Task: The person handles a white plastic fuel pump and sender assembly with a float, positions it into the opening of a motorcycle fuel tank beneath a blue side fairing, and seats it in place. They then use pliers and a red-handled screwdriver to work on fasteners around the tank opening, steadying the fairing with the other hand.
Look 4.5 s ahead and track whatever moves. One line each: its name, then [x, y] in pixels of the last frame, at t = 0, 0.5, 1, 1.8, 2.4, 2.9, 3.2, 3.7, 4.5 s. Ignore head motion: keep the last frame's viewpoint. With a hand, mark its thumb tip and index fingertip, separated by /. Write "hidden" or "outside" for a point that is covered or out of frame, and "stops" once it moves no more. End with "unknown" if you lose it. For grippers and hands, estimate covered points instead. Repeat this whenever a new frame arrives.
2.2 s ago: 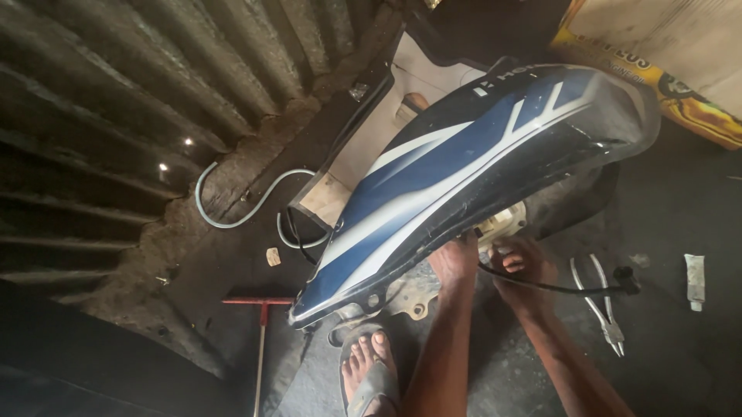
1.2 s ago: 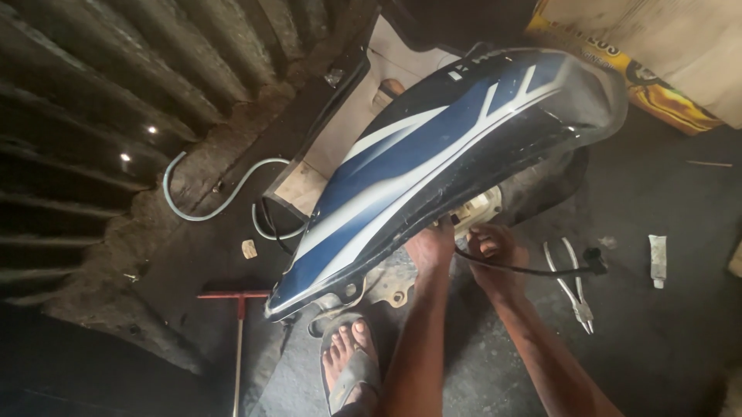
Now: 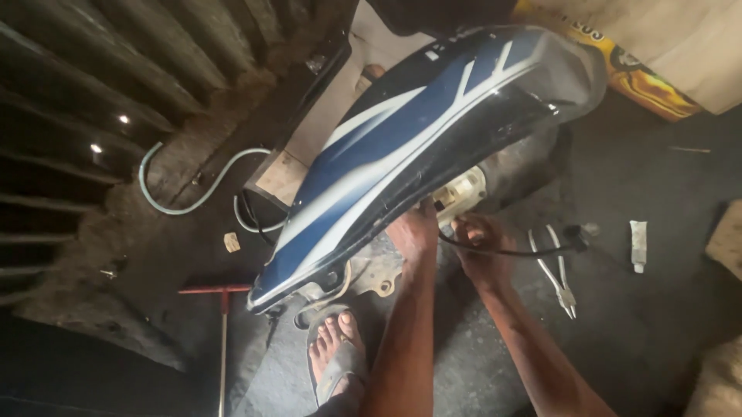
blue, white and black motorcycle fuel tank: [417, 156] [417, 156] [425, 166] [425, 173] [418, 164] [418, 170] [416, 167] [413, 171] [409, 171]
left hand: [428, 195]/[410, 190] [428, 201]/[408, 197] [406, 223]/[399, 225] [414, 228]/[403, 224] [420, 231]/[414, 219] [421, 229]/[417, 223] [420, 231]/[418, 225] [421, 234]/[416, 226] [413, 236]/[414, 228]
right hand: [457, 226]/[465, 220] [425, 277]/[436, 276] [440, 204]/[448, 189] [429, 182]/[447, 163] [434, 187]/[444, 172] [431, 186]/[439, 172] [431, 187]/[438, 175] [430, 184]/[433, 181] [439, 185]/[442, 175]

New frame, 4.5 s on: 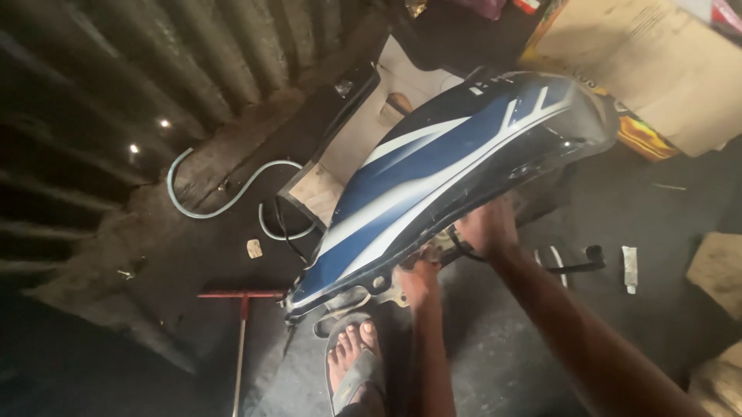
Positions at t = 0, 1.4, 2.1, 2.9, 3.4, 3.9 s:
right hand: [460, 203]/[464, 194] [459, 204]/[465, 193] [455, 201]/[460, 191] [451, 204]/[460, 189] [448, 208]/[458, 191] [449, 213]/[460, 199]

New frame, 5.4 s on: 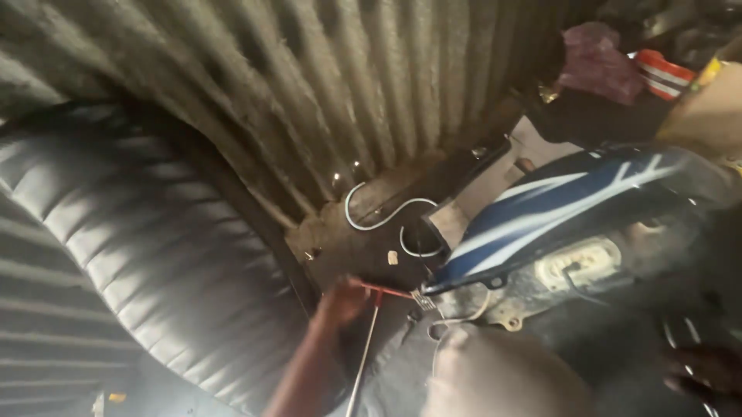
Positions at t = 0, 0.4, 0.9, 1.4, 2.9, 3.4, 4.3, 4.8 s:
red T-handle socket wrench: [372, 324] [360, 301] [370, 208] outside [689, 287] [676, 267] [693, 273] [703, 277]
left hand: [363, 299]/[366, 287] [366, 299]/[361, 305] [372, 215]/[367, 208] outside [655, 266]/[683, 274] [652, 254]/[678, 257] [683, 262]/[704, 274] [689, 264]/[711, 275]
right hand: [697, 364]/[687, 340] [624, 374]/[624, 351] [632, 338]/[635, 323] outside outside/[734, 309] outside/[723, 287] outside outside

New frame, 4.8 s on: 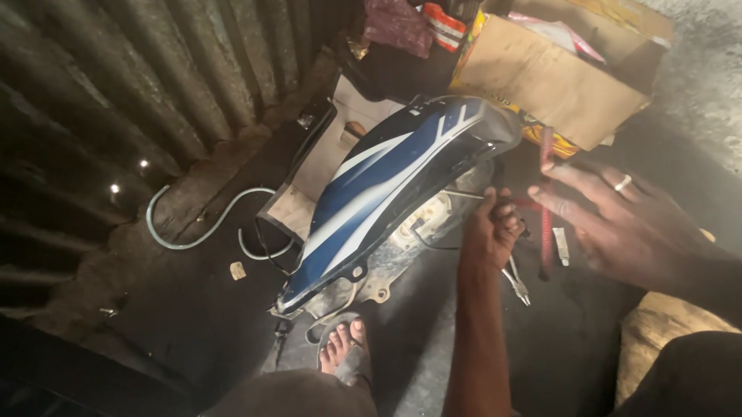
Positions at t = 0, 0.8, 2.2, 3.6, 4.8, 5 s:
red T-handle socket wrench: [501, 200] [500, 202] [498, 201] [499, 215] [477, 187] [478, 191]
blue, white and black motorcycle fuel tank: [394, 199] [394, 199] [394, 199] [413, 189] [409, 178] [404, 176]
left hand: [490, 190]/[505, 195] [491, 193]/[507, 196] [486, 190]/[498, 192] [411, 204]/[381, 159] [408, 199]/[378, 160] [408, 205]/[379, 160]
right hand: [577, 235]/[540, 187] [545, 223]/[561, 194] [556, 208]/[565, 175] [532, 254]/[527, 210] [503, 216]/[494, 176] [503, 223]/[495, 183]

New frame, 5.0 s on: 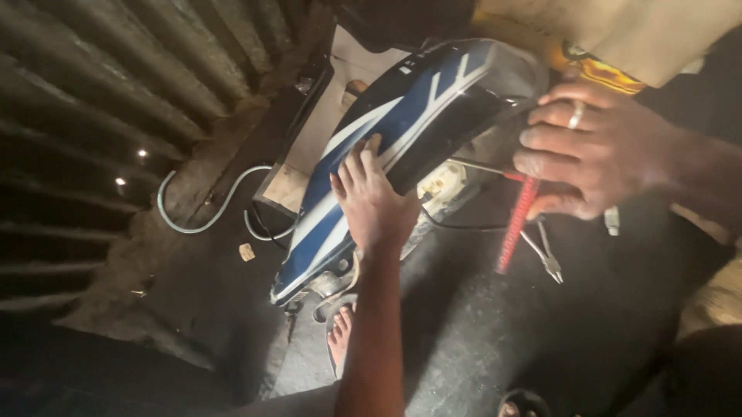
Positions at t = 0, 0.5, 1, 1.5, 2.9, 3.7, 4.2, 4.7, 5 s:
red T-handle socket wrench: [499, 171] [496, 173] [503, 169] [503, 171] [511, 258] [482, 280] [482, 284] [471, 281] [469, 294]
blue, white and black motorcycle fuel tank: [397, 160] [395, 167] [399, 161] [397, 166] [386, 195] stops
left hand: [415, 186]/[372, 135] [415, 184]/[365, 136] [413, 191]/[372, 134] [419, 187]/[367, 130] [499, 220]/[514, 233] [473, 244]/[489, 261] [475, 250]/[491, 260] [454, 250]/[467, 263] [456, 251]/[471, 262]
right hand: [532, 213]/[523, 160] [527, 211]/[528, 159] [522, 207]/[530, 155] [522, 211]/[528, 159] [560, 351]/[557, 289] [526, 349]/[517, 302] [529, 352]/[523, 311] [505, 309]/[521, 319] [491, 355]/[534, 342]

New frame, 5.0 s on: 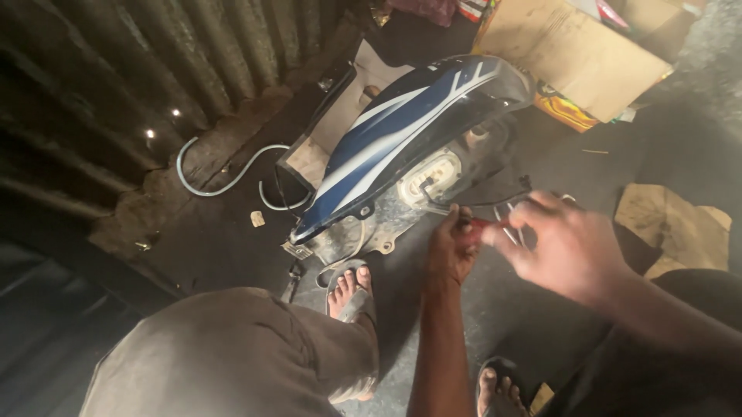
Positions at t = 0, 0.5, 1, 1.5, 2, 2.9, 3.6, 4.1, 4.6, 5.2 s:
red T-handle socket wrench: [468, 222] [467, 218] [468, 220] [472, 222] [480, 223] [476, 224] [469, 219] [470, 220] [466, 218] [459, 200]
left hand: [453, 206]/[465, 214] [455, 206]/[466, 214] [455, 207]/[467, 214] [457, 210]/[470, 218] [464, 213]/[474, 222] [461, 210]/[472, 218] [457, 209]/[466, 216] [456, 210]/[467, 215] [430, 219]/[424, 214] [339, 141]/[327, 170]
right hand: [493, 234]/[523, 229] [495, 232]/[523, 248] [497, 258]/[501, 222] [518, 255]/[497, 227] [500, 236]/[515, 225] [493, 259]/[507, 221] [487, 226]/[511, 229] [478, 223]/[494, 210] [462, 205]/[475, 235] [450, 203]/[470, 233]

